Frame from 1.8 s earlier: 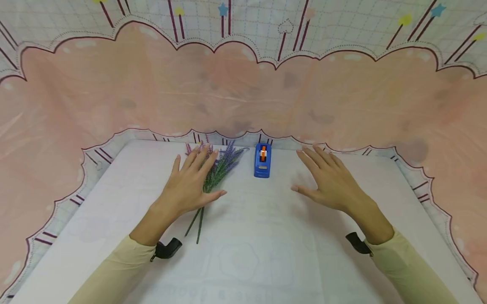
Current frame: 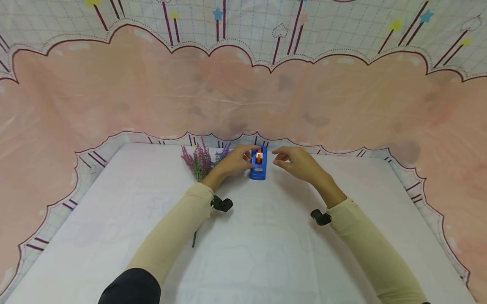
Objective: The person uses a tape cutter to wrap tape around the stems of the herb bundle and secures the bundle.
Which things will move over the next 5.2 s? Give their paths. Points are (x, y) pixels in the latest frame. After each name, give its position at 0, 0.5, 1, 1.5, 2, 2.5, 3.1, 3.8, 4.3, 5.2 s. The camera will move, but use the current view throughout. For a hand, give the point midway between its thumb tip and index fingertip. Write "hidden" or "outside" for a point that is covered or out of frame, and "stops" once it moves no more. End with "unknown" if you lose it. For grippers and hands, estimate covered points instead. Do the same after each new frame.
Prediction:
right hand: (268, 158) (254, 151) (251, 153) (252, 149) (253, 148) (254, 140) (254, 150) (252, 163) (255, 167) (258, 171)

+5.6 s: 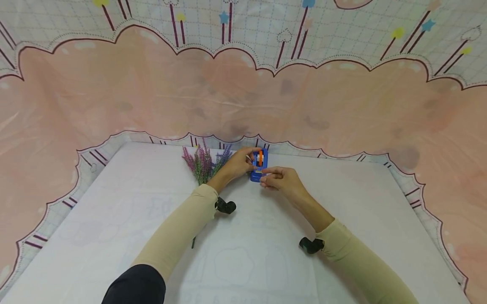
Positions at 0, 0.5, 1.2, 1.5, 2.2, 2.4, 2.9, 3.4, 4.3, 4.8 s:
left hand: (255, 158) (254, 159) (254, 158) (254, 159) (254, 159) (254, 159) (254, 159) (250, 158) (207, 172) (195, 190)
right hand: (258, 175) (258, 178) (256, 186) (255, 190) (253, 198) (253, 199) (252, 205) stops

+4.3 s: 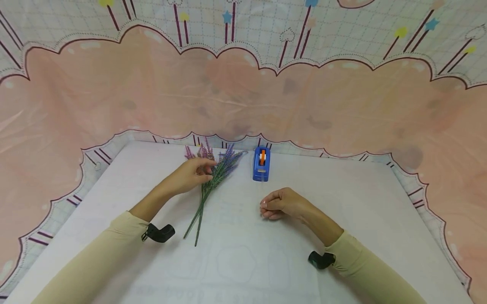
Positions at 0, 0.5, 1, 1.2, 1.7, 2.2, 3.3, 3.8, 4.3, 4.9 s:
bundle of pink and purple lavender sprigs: (208, 187) (208, 187) (208, 186) (208, 184) (208, 182) (210, 185) (259, 165) (291, 179) (294, 188) (299, 193)
left hand: (210, 171) (197, 189) (203, 202) (205, 202) (201, 197) (200, 203) (237, 194) (250, 193) stops

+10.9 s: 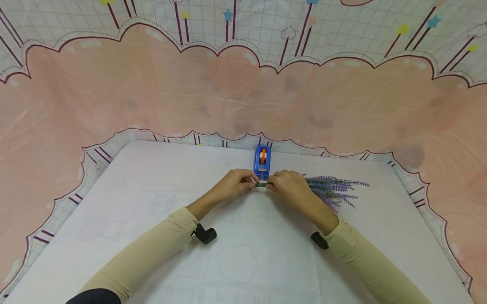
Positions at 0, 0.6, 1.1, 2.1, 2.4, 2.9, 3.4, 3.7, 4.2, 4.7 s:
bundle of pink and purple lavender sprigs: (312, 186) (310, 183) (310, 182) (308, 177) (307, 174) (308, 174) (308, 174) (309, 177) stops

